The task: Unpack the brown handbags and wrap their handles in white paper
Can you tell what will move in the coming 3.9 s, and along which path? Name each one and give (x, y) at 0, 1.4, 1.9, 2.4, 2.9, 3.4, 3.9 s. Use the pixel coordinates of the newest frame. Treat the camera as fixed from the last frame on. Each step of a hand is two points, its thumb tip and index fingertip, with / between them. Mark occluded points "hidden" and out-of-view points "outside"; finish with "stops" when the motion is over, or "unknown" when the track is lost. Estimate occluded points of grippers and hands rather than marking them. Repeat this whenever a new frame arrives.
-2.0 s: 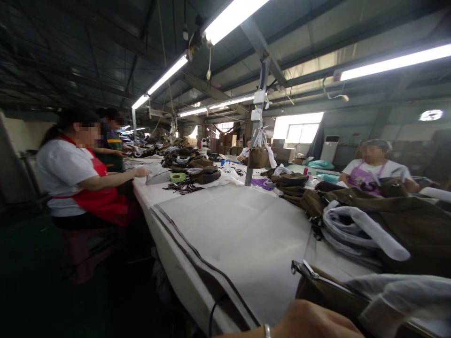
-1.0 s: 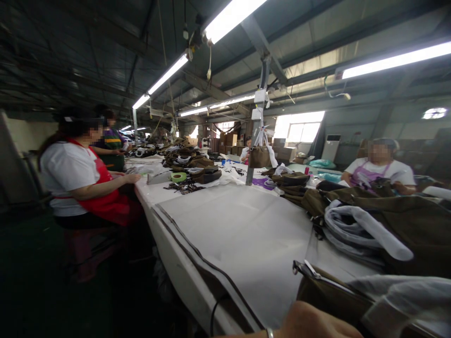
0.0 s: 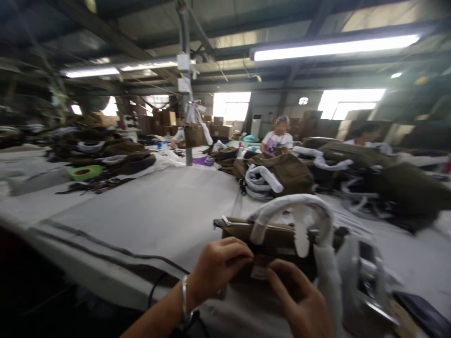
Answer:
brown handbag with white-wrapped handles: (273, 258) (283, 270) (357, 252) (433, 233) stops
brown handbag with white-wrapped handles: (283, 174) (283, 174) (283, 174) (283, 174) (279, 173) (286, 168) (269, 203)
right hand: (268, 276)/(270, 272) (320, 228)/(304, 238) unknown

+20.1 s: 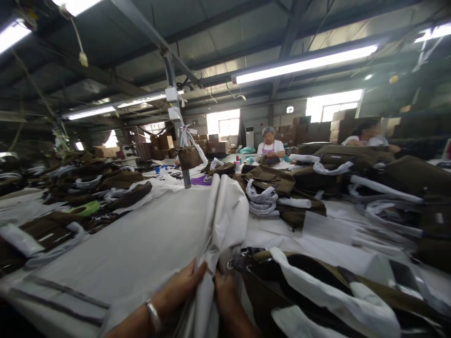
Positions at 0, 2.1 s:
large white paper sheets: (217, 230) (175, 251)
left hand: (207, 262)/(208, 254) (169, 262)/(169, 266)

